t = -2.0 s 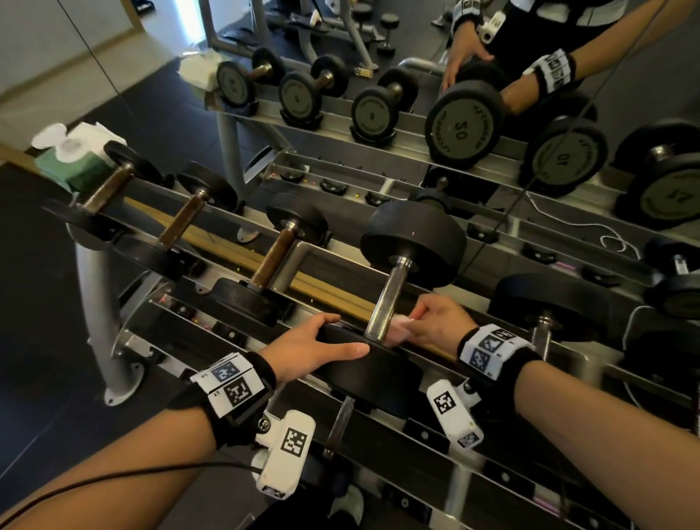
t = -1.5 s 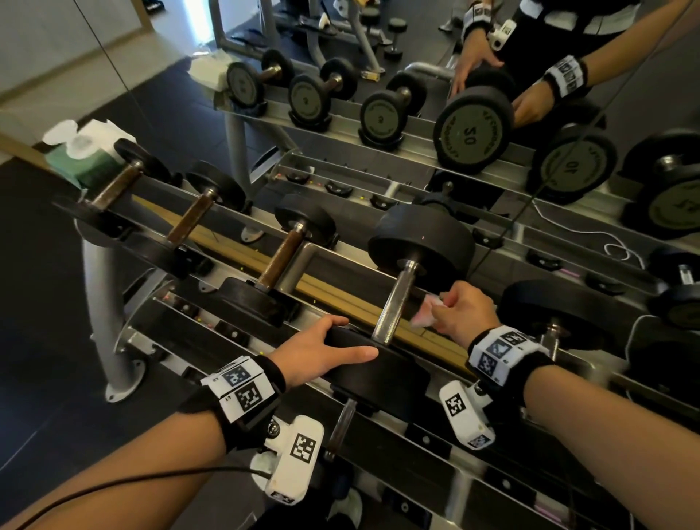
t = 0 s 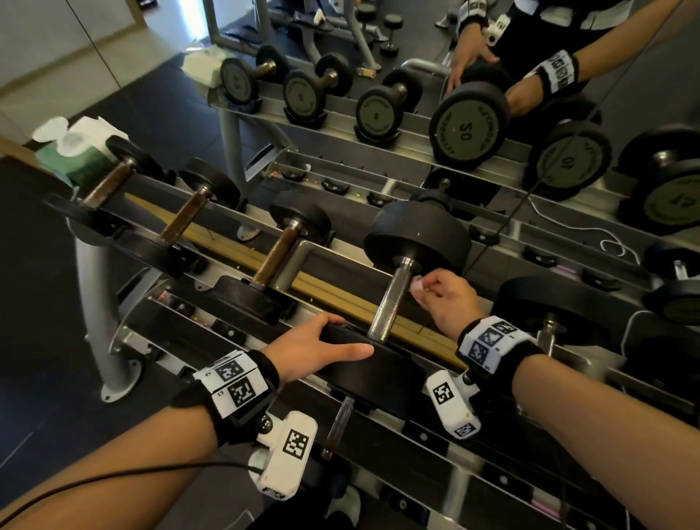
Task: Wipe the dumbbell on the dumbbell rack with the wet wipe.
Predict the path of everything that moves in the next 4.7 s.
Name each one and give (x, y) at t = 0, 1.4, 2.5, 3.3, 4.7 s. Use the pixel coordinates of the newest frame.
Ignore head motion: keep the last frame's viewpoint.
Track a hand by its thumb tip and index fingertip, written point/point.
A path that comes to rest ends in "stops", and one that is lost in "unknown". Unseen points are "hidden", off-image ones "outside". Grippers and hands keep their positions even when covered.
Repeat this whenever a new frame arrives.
pink-stained white wet wipe: (417, 287) (405, 307) (397, 279) (363, 276) (366, 282)
left hand: (368, 352)/(352, 318) (368, 352)/(351, 319) (386, 308)/(399, 287) (353, 278)/(362, 264) (372, 279)/(379, 272)
right hand: (411, 288)/(416, 289) (399, 319)/(405, 318) (410, 289)/(414, 283) (375, 293)/(385, 280) (381, 352)/(378, 338)

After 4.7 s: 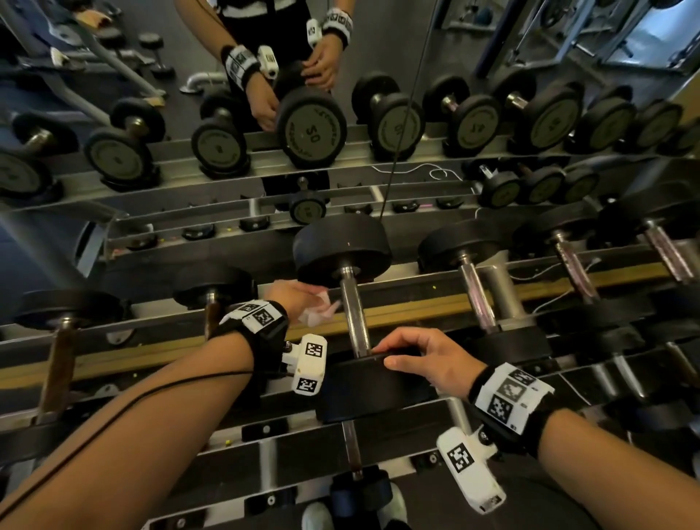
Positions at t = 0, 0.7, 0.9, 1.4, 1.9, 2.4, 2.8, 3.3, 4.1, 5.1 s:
pink-stained white wet wipe: (318, 309) (338, 319) (340, 347) (338, 307) (344, 353) (337, 290) (348, 344) (345, 307) (346, 286) (352, 294)
left hand: (322, 304)/(324, 294) (340, 324)/(340, 314) (339, 356)/(341, 346) (342, 320)/(342, 306) (340, 358)/(343, 354) (340, 300)/(339, 290) (340, 346)/(349, 341) (343, 314)/(348, 305) (341, 279)/(352, 276) (349, 291)/(360, 286)

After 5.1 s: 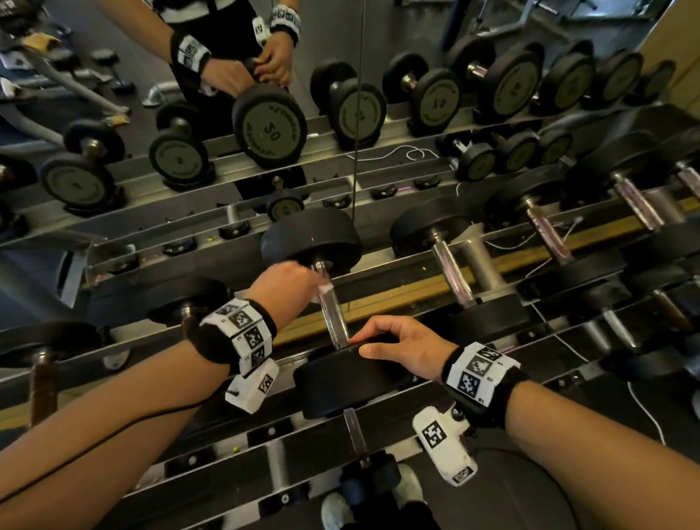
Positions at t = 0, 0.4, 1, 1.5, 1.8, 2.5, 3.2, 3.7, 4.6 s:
pink-stained white wet wipe: (324, 288) (329, 308) (317, 279) (338, 341) (319, 329) (406, 284) (453, 286) (447, 283) (445, 241)
left hand: (320, 286)/(331, 279) (328, 314)/(342, 305) (306, 281)/(317, 269) (328, 346)/(347, 345) (306, 331)/(316, 318) (395, 274)/(397, 263) (451, 292)/(455, 280) (453, 291)/(437, 262) (435, 245)/(446, 239)
right hand: (362, 351)/(353, 344) (360, 351)/(351, 343) (360, 350)/(352, 342) (362, 351)/(352, 343) (358, 351)/(350, 346) (486, 297)/(479, 290) (514, 319)/(494, 302) (511, 320)/(496, 300) (514, 314)/(492, 297)

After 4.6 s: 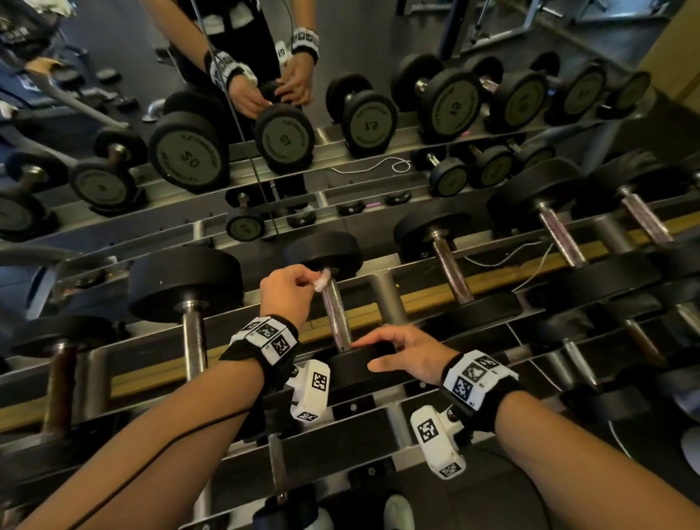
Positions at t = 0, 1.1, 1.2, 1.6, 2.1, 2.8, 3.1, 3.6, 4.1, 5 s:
pink-stained white wet wipe: (322, 281) (324, 331) (317, 294) (329, 299) (318, 283) (345, 345) (321, 292) (338, 347) (319, 303) (318, 303)
left hand: (311, 285)/(321, 279) (320, 327)/(328, 327) (310, 293)/(319, 291) (323, 297)/(335, 295) (312, 281)/(322, 277) (338, 342)/(349, 342) (314, 292)/(326, 290) (329, 350)/(340, 350) (324, 311)/(323, 306) (324, 308)/(317, 303)

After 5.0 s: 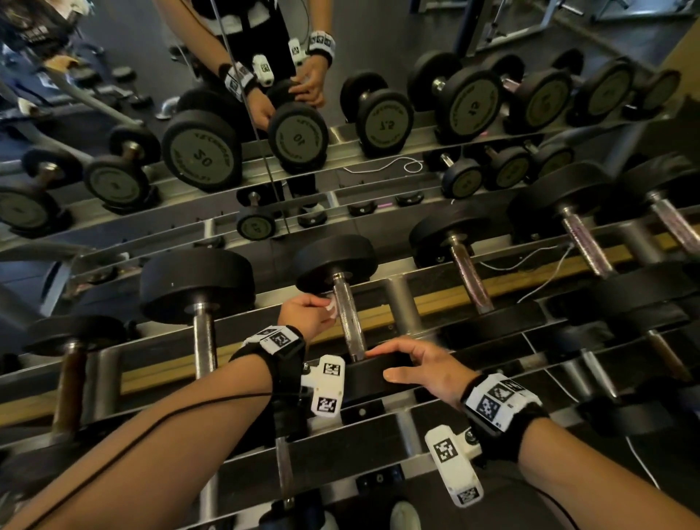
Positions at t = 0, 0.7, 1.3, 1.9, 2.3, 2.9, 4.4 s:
pink-stained white wet wipe: (331, 308) (336, 322) (330, 300) (332, 299) (341, 345) (333, 306) (352, 343)
left hand: (337, 313)/(331, 308) (341, 330)/(336, 322) (335, 314)/(330, 304) (334, 309)/(328, 302) (339, 352)/(335, 345) (336, 319)/(331, 311) (348, 337)/(347, 328)

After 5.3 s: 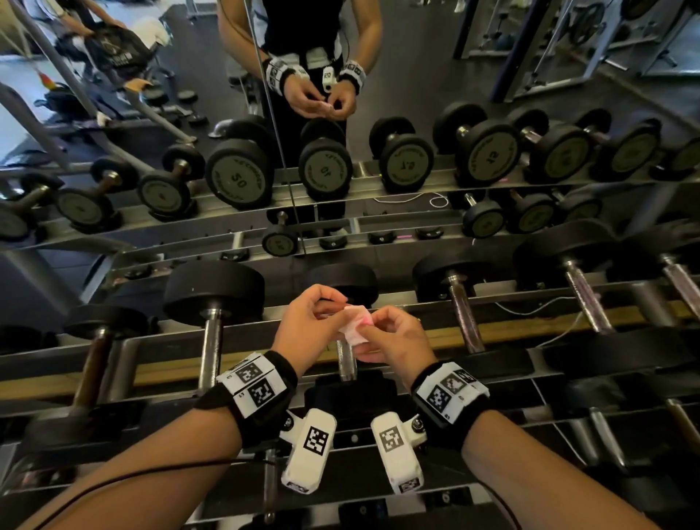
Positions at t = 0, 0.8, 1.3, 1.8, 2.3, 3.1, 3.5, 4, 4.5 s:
pink-stained white wet wipe: (355, 325) (373, 326) (384, 337) (363, 325) (363, 321) (355, 358) (361, 328) (358, 350) (356, 324)
left hand: (353, 315)/(345, 302) (350, 331)/(367, 321) (347, 391)/(344, 379) (333, 393)/(330, 376) (336, 402)/(332, 376) (332, 404)/(334, 384) stops
right hand: (356, 328)/(364, 327) (377, 328)/(373, 317) (389, 338)/(379, 328) (354, 332)/(358, 314) (365, 328)/(364, 317) (355, 369)/(356, 366) (366, 334)/(364, 325) (362, 354)/(354, 344) (360, 335)/(354, 323)

